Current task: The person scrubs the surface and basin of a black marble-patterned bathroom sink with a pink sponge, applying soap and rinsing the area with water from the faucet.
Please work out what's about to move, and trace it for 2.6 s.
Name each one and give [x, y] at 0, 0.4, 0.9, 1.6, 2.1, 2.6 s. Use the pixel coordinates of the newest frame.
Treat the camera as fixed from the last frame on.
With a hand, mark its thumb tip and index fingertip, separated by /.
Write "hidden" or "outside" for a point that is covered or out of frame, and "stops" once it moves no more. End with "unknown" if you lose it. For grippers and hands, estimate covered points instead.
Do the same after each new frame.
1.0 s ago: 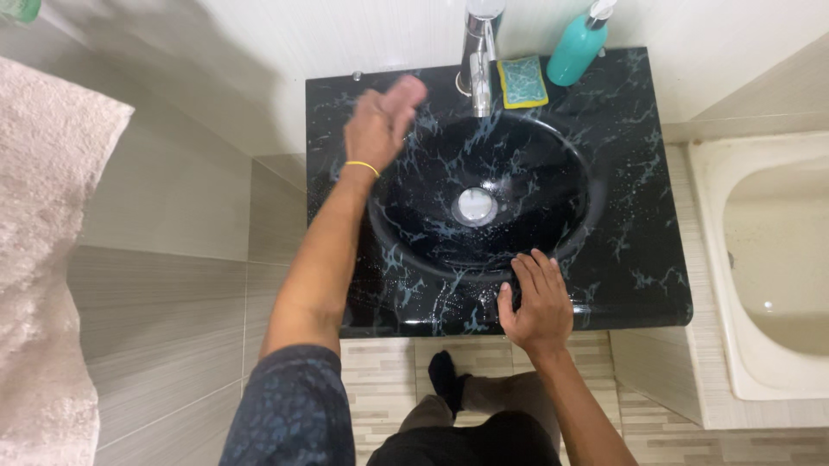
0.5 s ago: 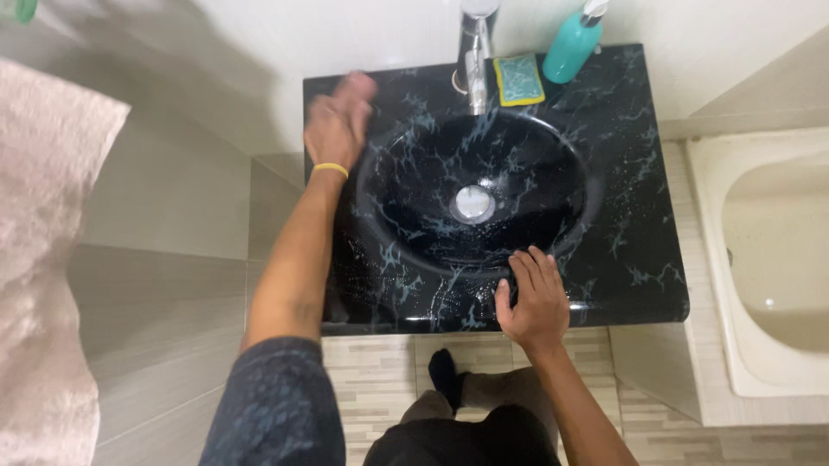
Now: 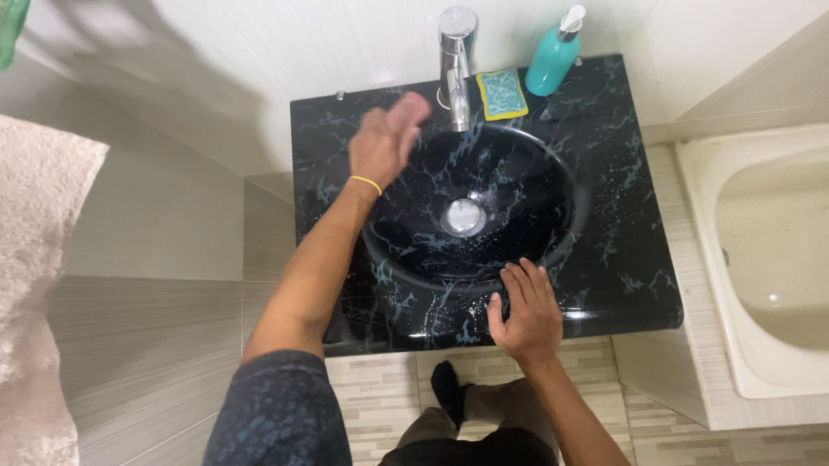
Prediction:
pink sponge: [408, 113] [419, 103] [416, 91] [455, 132] [435, 131] [458, 140]
left hand: [407, 125]/[388, 109] [422, 118]/[415, 92] [419, 111]/[421, 82] [461, 145]/[452, 134] [462, 148]/[447, 124] [466, 155]/[469, 130]

